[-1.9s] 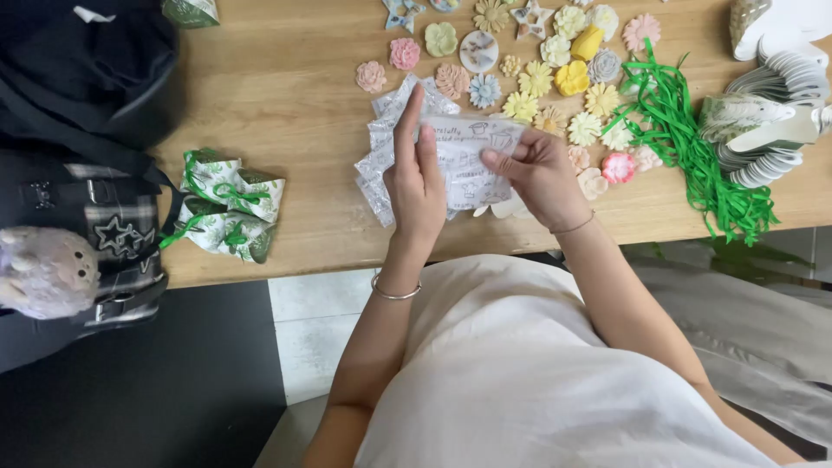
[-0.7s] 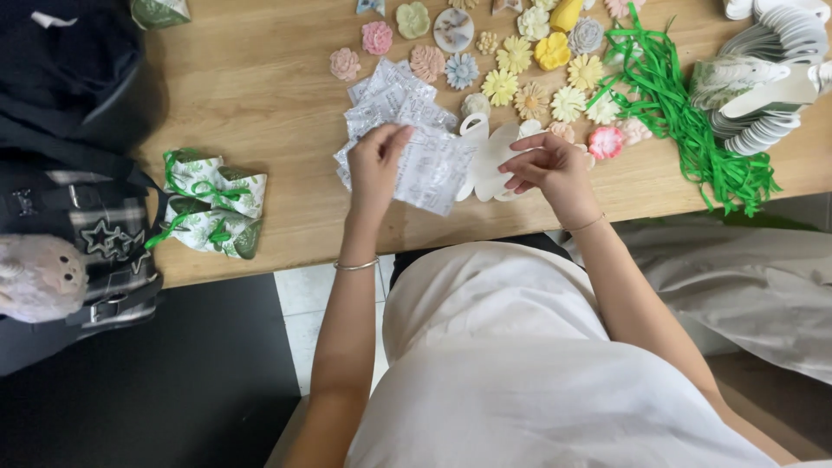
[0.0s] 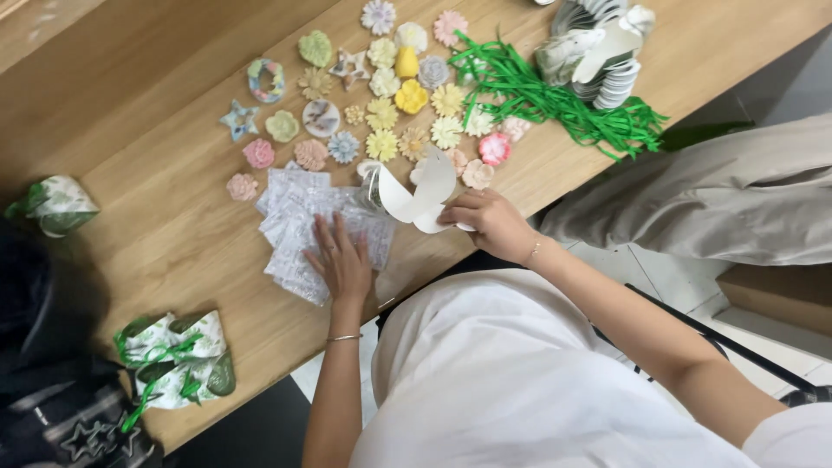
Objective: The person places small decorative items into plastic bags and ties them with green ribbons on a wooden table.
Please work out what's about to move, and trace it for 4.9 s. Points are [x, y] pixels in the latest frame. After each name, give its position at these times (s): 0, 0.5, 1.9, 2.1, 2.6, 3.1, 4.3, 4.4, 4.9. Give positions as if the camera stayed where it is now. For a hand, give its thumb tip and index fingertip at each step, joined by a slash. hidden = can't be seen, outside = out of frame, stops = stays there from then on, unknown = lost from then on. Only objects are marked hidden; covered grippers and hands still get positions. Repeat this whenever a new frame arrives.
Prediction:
printed translucent plastic bag: [361, 238] [380, 222] stops
leaf-print paper gift box: [416, 192] outside [601, 29] stops
leaf-print paper gift box: [60, 205] [60, 205] [60, 205] [60, 205] [63, 198] hidden [384, 205] [395, 204] [395, 200]
green ribbon: [26, 202] [26, 202] [26, 202] [26, 202] hidden hidden [332, 210] [347, 190] [354, 187]
left hand: [364, 236]/[334, 214] [593, 103]/[613, 72] [503, 191]/[500, 166] [411, 228]/[405, 211] [102, 195]/[44, 181] [87, 158]/[79, 154] [364, 196]/[325, 162] [372, 197]/[334, 162] [355, 202]/[326, 176]
right hand: [476, 229]/[445, 224] [755, 70]/[762, 26] [682, 30]/[701, 6] [541, 92]/[544, 81] [322, 302]/[308, 289] [327, 257]/[323, 241] [350, 203]/[347, 187] [360, 174]/[367, 167] [401, 131]/[417, 115]

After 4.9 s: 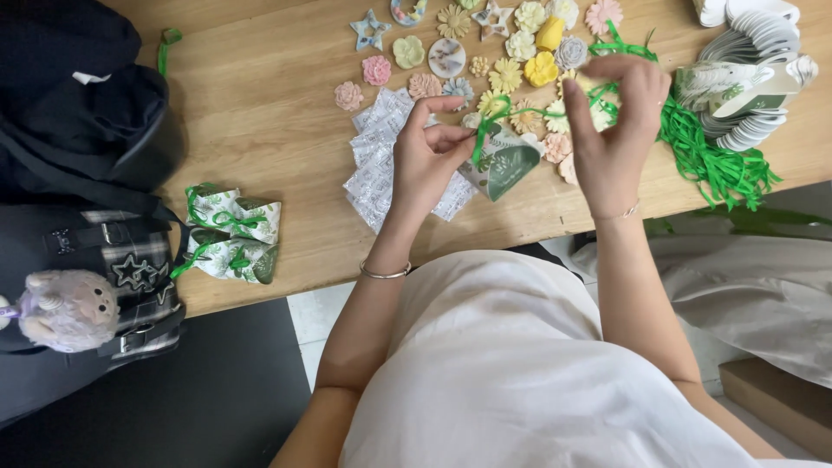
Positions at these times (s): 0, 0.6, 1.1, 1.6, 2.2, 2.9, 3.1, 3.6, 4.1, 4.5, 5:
leaf-print paper gift box: [502, 159] [503, 149] [508, 157] [487, 168] [507, 181] [507, 181] [507, 181] [479, 170] [496, 159] [502, 163] [504, 159]
green ribbon: [501, 120] [477, 134] [498, 132] [611, 130] [686, 170] [661, 70] hidden hidden hidden hidden hidden
left hand: [479, 140]/[462, 105] [481, 156]/[461, 122] [497, 162]/[484, 131] [477, 175]/[473, 153] [623, 175]/[621, 160] [572, 129]/[568, 115] [485, 159]/[478, 148] [469, 175]/[467, 178] [493, 169]/[488, 164] stops
right hand: [572, 84]/[594, 74] [491, 143]/[498, 135] [504, 148]/[511, 139] [649, 123]/[646, 123] [710, 187]/[712, 187] [678, 163]/[683, 156] [543, 170]/[543, 160] [490, 172]/[490, 168] [493, 181]/[495, 160] [518, 158]/[518, 157] [507, 160]/[512, 163]

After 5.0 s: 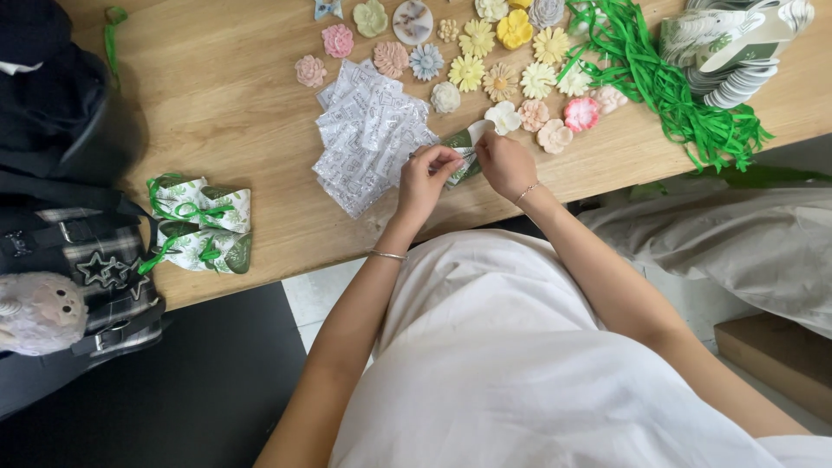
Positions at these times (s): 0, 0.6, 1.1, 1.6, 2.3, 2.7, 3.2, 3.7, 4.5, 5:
leaf-print paper gift box: [464, 153] [466, 152] [466, 156] [456, 189] stops
printed translucent plastic bag: hidden hidden [446, 176] [477, 142] [507, 132] [490, 115] [487, 126] [466, 105] [476, 125] [359, 97]
white flower ornament: hidden hidden hidden [472, 150] [491, 142] [472, 118] [472, 131] [441, 106] [472, 125] [523, 88]
left hand: [461, 162]/[456, 159] [475, 173]/[457, 143] [447, 183]/[445, 166] [462, 155]/[442, 135] [481, 150]/[487, 135] [461, 127]/[461, 107] [460, 134]/[458, 114] [435, 117]/[424, 95] [459, 130]/[446, 104] [324, 111]/[310, 97]
right hand: [478, 147]/[484, 150] [477, 154]/[478, 150] [458, 175]/[478, 120] [476, 147]/[483, 120] [515, 127]/[504, 97] [511, 122]/[497, 83] [510, 133]/[492, 109] [515, 115]/[526, 119] [493, 134]/[476, 125] [561, 84]/[511, 65]

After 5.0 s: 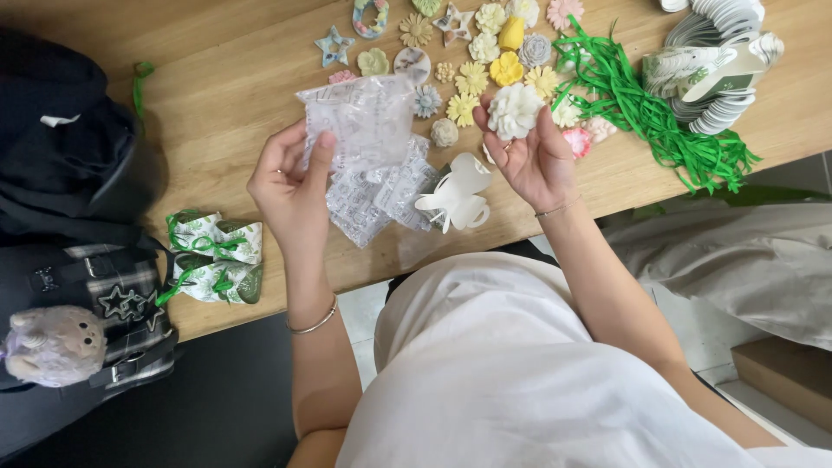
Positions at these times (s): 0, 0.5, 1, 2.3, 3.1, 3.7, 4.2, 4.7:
printed translucent plastic bag: [360, 122] [368, 144] [377, 151] [369, 142] [441, 126] [430, 165] [415, 172] [425, 194]
white flower ornament: [515, 110] [498, 85] [491, 80] [462, 145] hidden hidden hidden hidden
left hand: [328, 135]/[315, 122] [340, 152]/[329, 139] [354, 153]/[342, 143] [358, 168]/[329, 124] [423, 154]/[411, 159] [422, 161]/[373, 109] [413, 170]/[391, 127] [431, 189]/[399, 133]
right hand: [550, 107]/[503, 90] [547, 69]/[480, 75] [527, 67]/[476, 77] [459, 163]/[465, 130] [448, 151]/[442, 135] [457, 186]/[442, 147] [429, 187]/[434, 161] [436, 201]/[433, 170]

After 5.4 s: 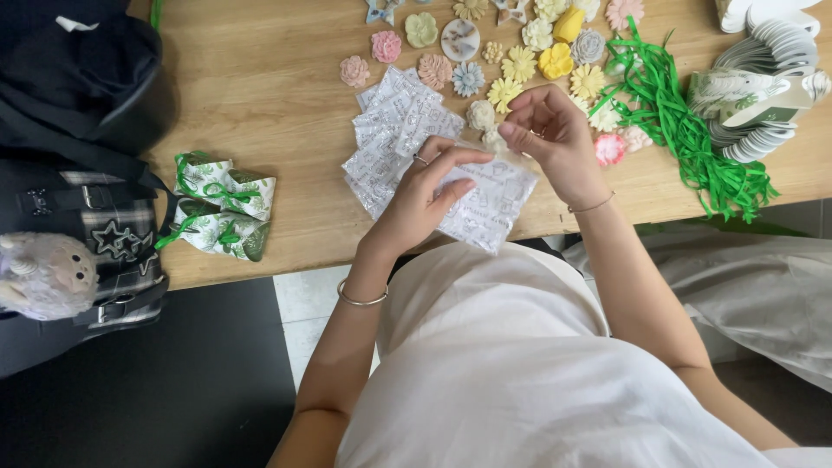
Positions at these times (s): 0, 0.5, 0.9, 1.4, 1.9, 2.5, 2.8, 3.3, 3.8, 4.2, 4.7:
leaf-print paper gift box: [476, 203] [476, 203] [476, 203] [466, 188] [674, 144] outside outside outside [784, 110] [749, 124] [749, 124]
printed translucent plastic bag: [484, 199] [454, 184] [396, 158] [412, 172] [443, 206] stops
leaf-print paper gift box: [251, 195] [251, 195] [251, 195] [251, 195] [251, 195] [251, 195] [251, 195] [251, 195] [251, 195] [251, 195] [267, 224]
green ribbon: [231, 195] [231, 195] [231, 195] [231, 195] [231, 195] [231, 195] [231, 195] [231, 195] [231, 195] [231, 195] [253, 226]
left hand: [474, 184]/[485, 149] [447, 181]/[423, 135] [370, 142]/[352, 138] [430, 197]/[421, 156] [450, 188]/[441, 159] [775, 154]/[820, 109] [725, 145]/[744, 133] [727, 146]/[754, 139] [662, 196]/[683, 184] [494, 206]/[498, 197] [217, 250]/[224, 225]
right hand: [504, 135]/[514, 113] [489, 157]/[486, 150] [485, 154]/[487, 147] [499, 217]/[487, 208] [631, 184]/[646, 171] outside [811, 183]/[820, 146] [750, 148]/[757, 141] [730, 127]/[719, 111] [781, 114]/[782, 94] [475, 221]/[464, 214]

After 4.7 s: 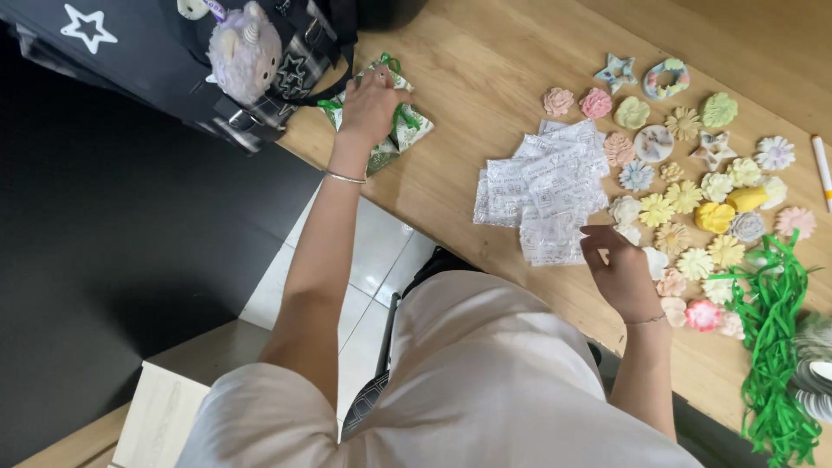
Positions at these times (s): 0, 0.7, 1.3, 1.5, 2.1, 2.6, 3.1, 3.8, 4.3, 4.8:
leaf-print paper gift box: [408, 126] [514, 198] [527, 214] [530, 212] [571, 232] [581, 200] [570, 199] [640, 269] [672, 305] [639, 268]
green ribbon: [402, 117] [526, 181] [534, 203] [535, 199] [617, 194] [583, 168] [574, 177] [626, 250] [645, 285] [772, 340]
left hand: [386, 103]/[410, 90] [525, 174]/[528, 166] [542, 198]/[551, 186] [548, 198]/[555, 180] [575, 203]/[588, 177] [586, 173]/[581, 139] [587, 183]/[582, 145] [660, 264]/[670, 227] [683, 305]/[699, 278] [621, 273]/[632, 260]
right hand: [591, 245]/[586, 233] [540, 187]/[540, 172] [562, 198]/[557, 199] [559, 202]/[555, 200] [709, 176]/[702, 176] [593, 180]/[606, 173] [597, 187]/[609, 182] [667, 274]/[672, 274] [694, 315]/[717, 310] [816, 364]/outside

